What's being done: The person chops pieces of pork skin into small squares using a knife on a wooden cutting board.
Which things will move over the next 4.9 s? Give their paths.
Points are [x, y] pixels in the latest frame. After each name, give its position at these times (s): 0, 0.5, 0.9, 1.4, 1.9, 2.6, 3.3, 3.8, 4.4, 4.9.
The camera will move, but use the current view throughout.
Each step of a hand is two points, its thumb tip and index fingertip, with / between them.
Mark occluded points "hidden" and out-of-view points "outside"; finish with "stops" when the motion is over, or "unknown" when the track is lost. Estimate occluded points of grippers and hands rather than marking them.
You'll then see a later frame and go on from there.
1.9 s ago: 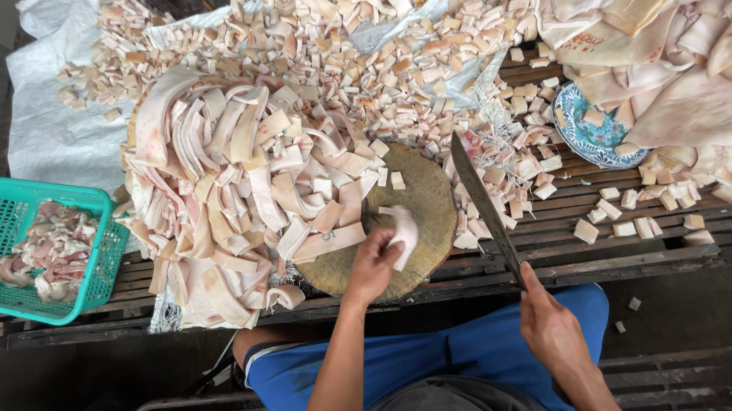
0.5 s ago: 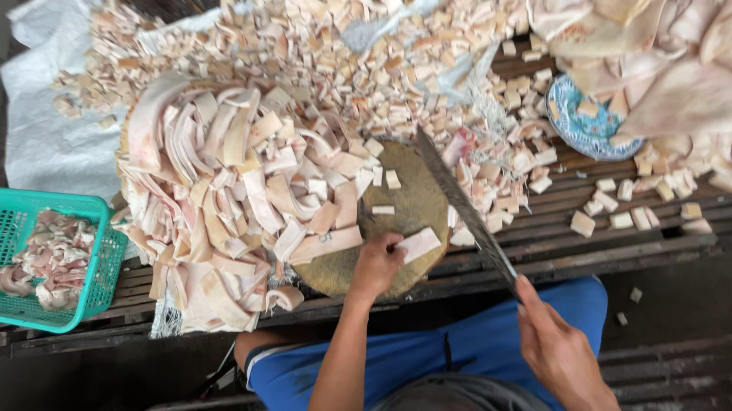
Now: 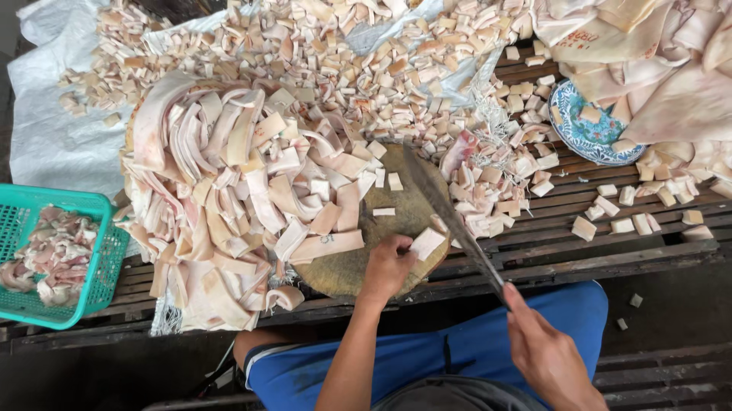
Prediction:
large machete-style knife: [460, 232] [466, 230] [435, 253] [463, 232] [479, 228] [401, 280] [405, 289] [465, 246] [449, 236] [456, 231]
long flat pork skin strip: [328, 244] [328, 244] [320, 244] [360, 234] [399, 245] [394, 249] [398, 236] [402, 227] [420, 245] [424, 241]
folded white pork skin piece: hidden hidden hidden hidden hidden hidden [337, 265] [334, 235] stops
left hand: [414, 249]/[408, 239] [414, 241]/[407, 237] [365, 247]/[359, 232] [378, 237]/[376, 225] [383, 276]/[366, 230] [364, 281]/[352, 262] [335, 260]/[337, 259] [408, 251]/[383, 220] [412, 266]/[407, 238] [417, 260]/[409, 230]
right hand: [511, 321]/[512, 285] [528, 318]/[525, 285] [497, 335]/[486, 291] [514, 309]/[511, 270] [511, 314]/[518, 278] [481, 358]/[458, 314] [480, 355]/[453, 315] [503, 334]/[507, 295] [497, 311]/[493, 278] [497, 303]/[498, 271]

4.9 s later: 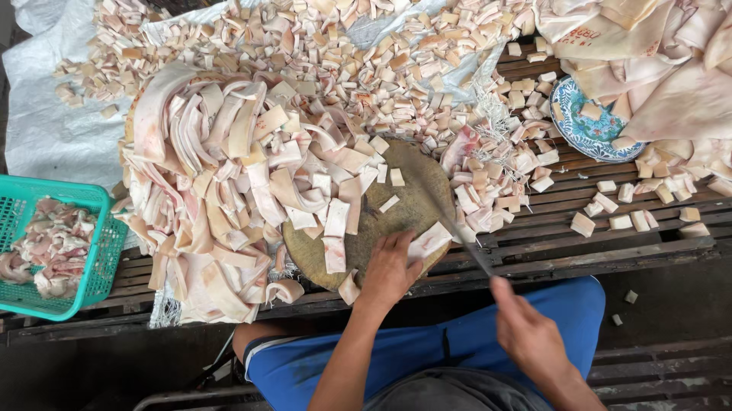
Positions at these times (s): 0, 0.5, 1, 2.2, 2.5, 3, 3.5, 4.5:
large machete-style knife: [460, 233] [452, 238] [443, 241] [455, 230] [433, 249] [442, 254] [474, 229] [449, 241]
folded white pork skin piece: [335, 234] [335, 234] [335, 234] [335, 234] [335, 234] [349, 225] [421, 239] [432, 243]
left hand: [420, 261]/[412, 231] [415, 267]/[404, 242] [412, 271]/[405, 246] [425, 262]/[413, 242] [402, 260]/[383, 241] [358, 244]/[337, 228] [413, 246]/[410, 233] [426, 247]/[420, 241]
right hand: [500, 305]/[502, 273] [496, 309]/[494, 277] [497, 322]/[489, 280] [516, 328]/[518, 292] [496, 340]/[480, 293] [511, 329]/[498, 286] [512, 313]/[517, 275] [500, 319]/[495, 282]

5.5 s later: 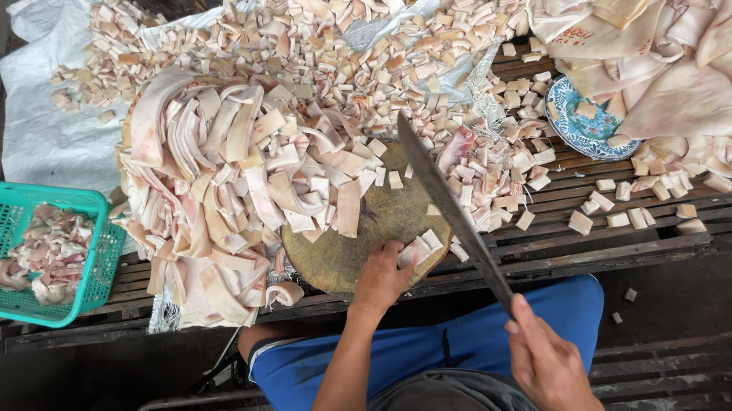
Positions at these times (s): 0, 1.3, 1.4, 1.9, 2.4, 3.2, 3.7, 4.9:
large machete-style knife: [462, 224] [429, 259] [456, 243] [485, 224] [508, 204] [448, 235] [432, 249] [460, 239]
tan pork skin strip: [348, 208] [348, 208] [352, 206] [410, 223] [424, 237] [420, 242] [417, 253] hidden
left hand: [412, 263]/[399, 247] [357, 229]/[332, 215] [359, 224]/[331, 213] [403, 240]/[404, 229] [410, 247]/[405, 235] [409, 244]/[404, 238] [408, 245]/[405, 243] [429, 250]/[418, 232]
right hand: [513, 327]/[523, 298] [504, 343]/[490, 298] [512, 320]/[501, 280] [512, 307]/[520, 271] [526, 315]/[537, 288] [506, 318]/[494, 275] [495, 326]/[483, 286] [506, 324]/[508, 282]

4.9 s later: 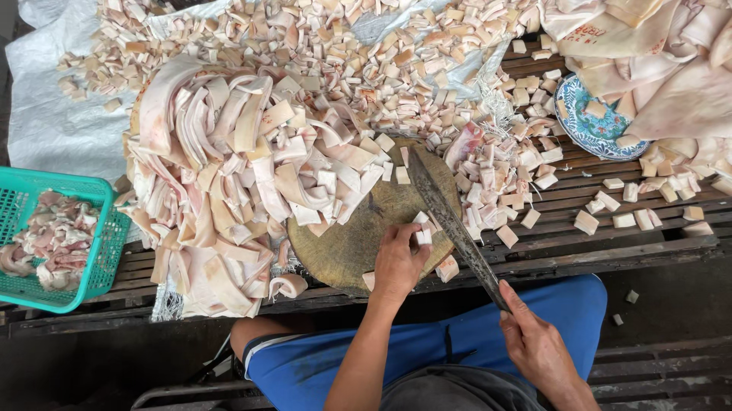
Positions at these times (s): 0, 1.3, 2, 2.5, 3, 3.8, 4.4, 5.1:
large machete-style knife: [460, 236] [470, 227] [452, 237] [451, 236] [510, 223] [470, 231] [466, 215] [437, 236]
pink meaty pork skin piece: [462, 145] [462, 145] [462, 145] [462, 145] [468, 139] [417, 221] [422, 243] [418, 244]
left hand: [428, 247]/[418, 228] [429, 240]/[428, 231] [427, 258]/[430, 251] [411, 230]/[408, 221] [448, 157]/[445, 157] [404, 226]/[408, 220] [408, 250]/[404, 237] [404, 251]/[399, 238]
right hand: [504, 321]/[507, 280] [505, 310]/[511, 272] [506, 321]/[500, 275] [503, 323]/[498, 283] [528, 314]/[542, 287] [511, 312]/[511, 274] [505, 301]/[509, 271] [496, 315]/[485, 273]

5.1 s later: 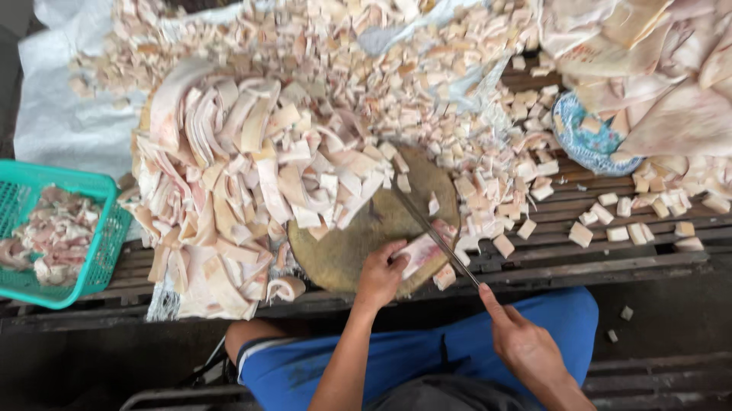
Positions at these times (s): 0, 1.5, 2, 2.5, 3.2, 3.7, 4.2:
large machete-style knife: [440, 242] [597, 168] [527, 194] [453, 235] [488, 217] [477, 231] [494, 218]
narrow white pork skin strip: [360, 200] [360, 200] [360, 200] [360, 200] [367, 195] [402, 217] [423, 258]
left hand: [408, 255]/[403, 242] [410, 258]/[404, 255] [412, 258]/[405, 256] [376, 235]/[370, 223] [374, 219]/[345, 197] [400, 232]/[386, 227] [412, 281]/[403, 252]
right hand: [497, 322]/[487, 279] [543, 324]/[553, 304] [544, 329]/[554, 308] [505, 333]/[506, 296] [520, 297]/[526, 261] [502, 306]/[510, 274] [517, 320]/[527, 291]

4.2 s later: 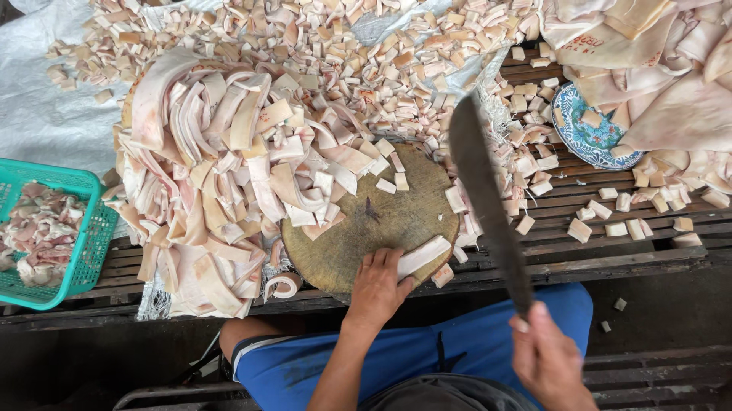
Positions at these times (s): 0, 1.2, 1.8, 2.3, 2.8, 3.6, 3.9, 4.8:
large machete-style knife: [494, 217] [439, 248] [460, 229] [445, 244] [479, 226] [473, 234] [476, 231] [387, 281]
long curled pork skin strip: [288, 188] [288, 188] [288, 188] [288, 188] [288, 188] [290, 190] [343, 220] [348, 275]
left hand: [409, 281]/[400, 251] [414, 271]/[401, 262] [418, 266]/[406, 258] [410, 268]/[399, 259] [327, 214]/[312, 185] [300, 199]/[287, 194] [354, 234]/[356, 220] [360, 292]/[350, 286]
right hand: [516, 321]/[528, 293] [496, 331]/[491, 291] [512, 330]/[518, 297] [495, 332]/[497, 295] [515, 309]/[518, 272] [503, 312]/[510, 278] [508, 314]/[515, 281] [455, 353]/[441, 311]

